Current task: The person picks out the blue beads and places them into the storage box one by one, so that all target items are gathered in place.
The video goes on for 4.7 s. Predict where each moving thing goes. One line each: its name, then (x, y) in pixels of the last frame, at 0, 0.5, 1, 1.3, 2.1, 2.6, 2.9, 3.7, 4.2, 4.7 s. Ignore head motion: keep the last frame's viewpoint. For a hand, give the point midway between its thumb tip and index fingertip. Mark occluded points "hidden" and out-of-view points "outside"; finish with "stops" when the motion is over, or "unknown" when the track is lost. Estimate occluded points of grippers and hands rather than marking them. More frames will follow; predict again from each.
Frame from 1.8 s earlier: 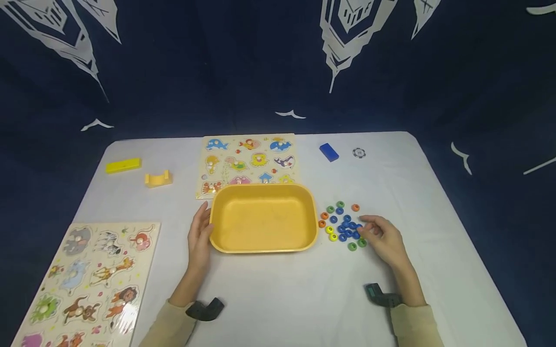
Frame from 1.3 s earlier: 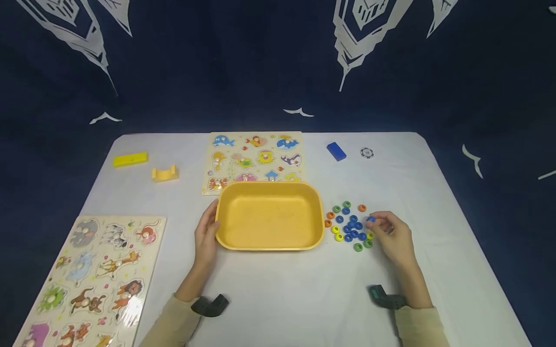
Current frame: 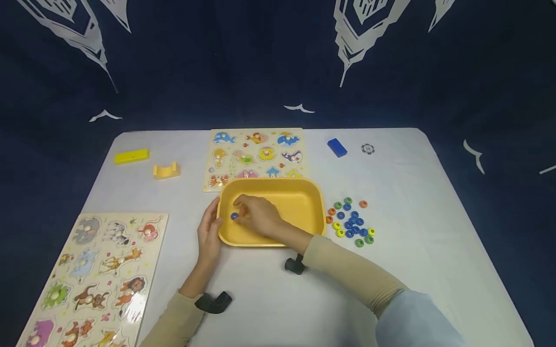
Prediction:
blue bead: (353, 221) (353, 221) (353, 221) (354, 220) (244, 201) (233, 206) stops
blue bead: (363, 232) (363, 232) (363, 232) (363, 232) (363, 232) (363, 232) (363, 232) (363, 232) (364, 230) (345, 206)
right hand: (241, 212) (343, 210) (371, 218) (367, 220) (250, 201) (240, 207) (243, 202) (377, 224) (371, 231) (348, 208)

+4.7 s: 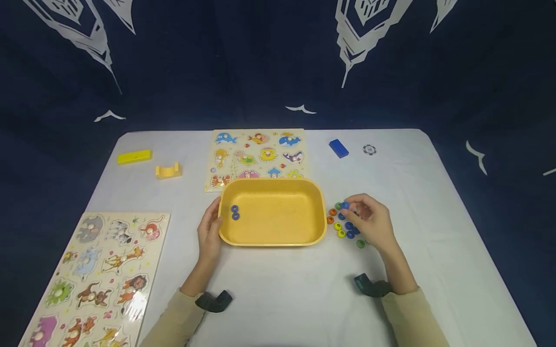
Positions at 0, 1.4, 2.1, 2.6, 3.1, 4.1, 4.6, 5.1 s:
blue bead: (345, 205) (241, 209) stops
blue bead: (360, 221) (360, 221) (360, 221) (360, 220) (339, 196) (247, 212) (242, 216) (242, 216)
right hand: (349, 208) (260, 201) (374, 212) (367, 219) (345, 198) (253, 214) (263, 205) (356, 202)

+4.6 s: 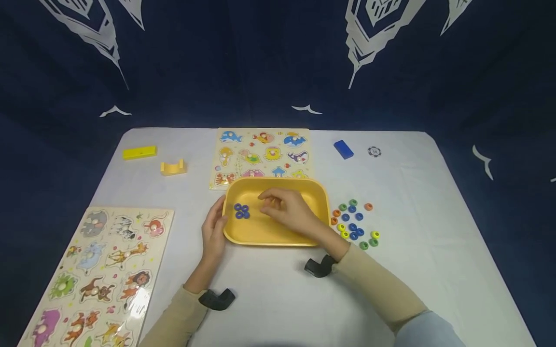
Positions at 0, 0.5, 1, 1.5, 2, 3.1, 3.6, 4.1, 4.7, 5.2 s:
blue bead: (359, 217) (359, 217) (359, 217) (361, 211) (288, 195) (251, 208) stops
blue bead: (352, 209) (352, 209) (352, 209) (352, 209) (352, 209) (352, 209) (352, 209) (351, 209) (341, 196) (262, 207)
right hand: (267, 205) (361, 204) (369, 211) (366, 210) (294, 196) (280, 192) (365, 198) (361, 207) (346, 197) (269, 207)

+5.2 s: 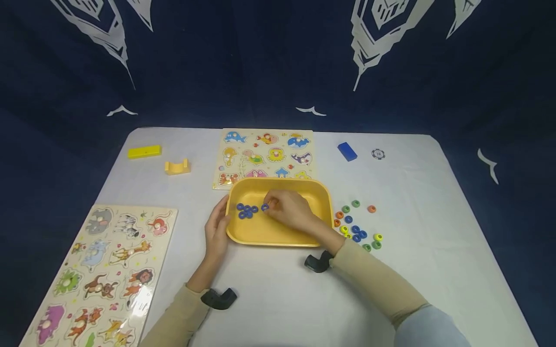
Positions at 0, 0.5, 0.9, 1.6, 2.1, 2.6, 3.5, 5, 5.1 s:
blue bead: (348, 219) (348, 219) (348, 219) (348, 219) (348, 204) (274, 198) (260, 204) stops
blue bead: (355, 229) (355, 229) (355, 229) (355, 229) (355, 229) (355, 229) (355, 229) (316, 197) (299, 196)
right hand: (272, 207) (265, 212) (327, 206) (356, 215) (352, 206) (280, 198) (300, 199) (322, 199) (304, 198)

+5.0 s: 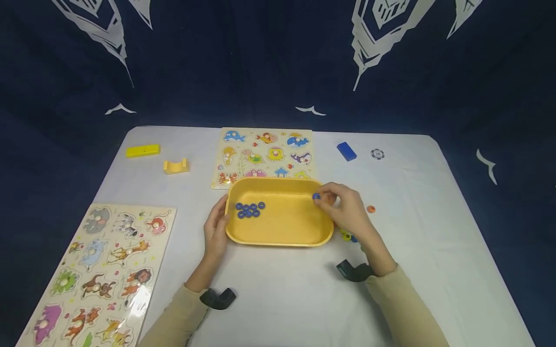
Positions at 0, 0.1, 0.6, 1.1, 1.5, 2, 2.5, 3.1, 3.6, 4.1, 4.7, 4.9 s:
blue bead: (316, 197) (299, 196) (265, 207) stops
blue bead: (362, 234) (362, 234) (362, 234) (362, 234) (362, 234) (362, 234) (360, 224) (280, 201) (269, 204) stops
right hand: (322, 199) (304, 198) (269, 209) (285, 207) (361, 219) (367, 230) (363, 223) (286, 203) (275, 204) (322, 199) (361, 233) (359, 236)

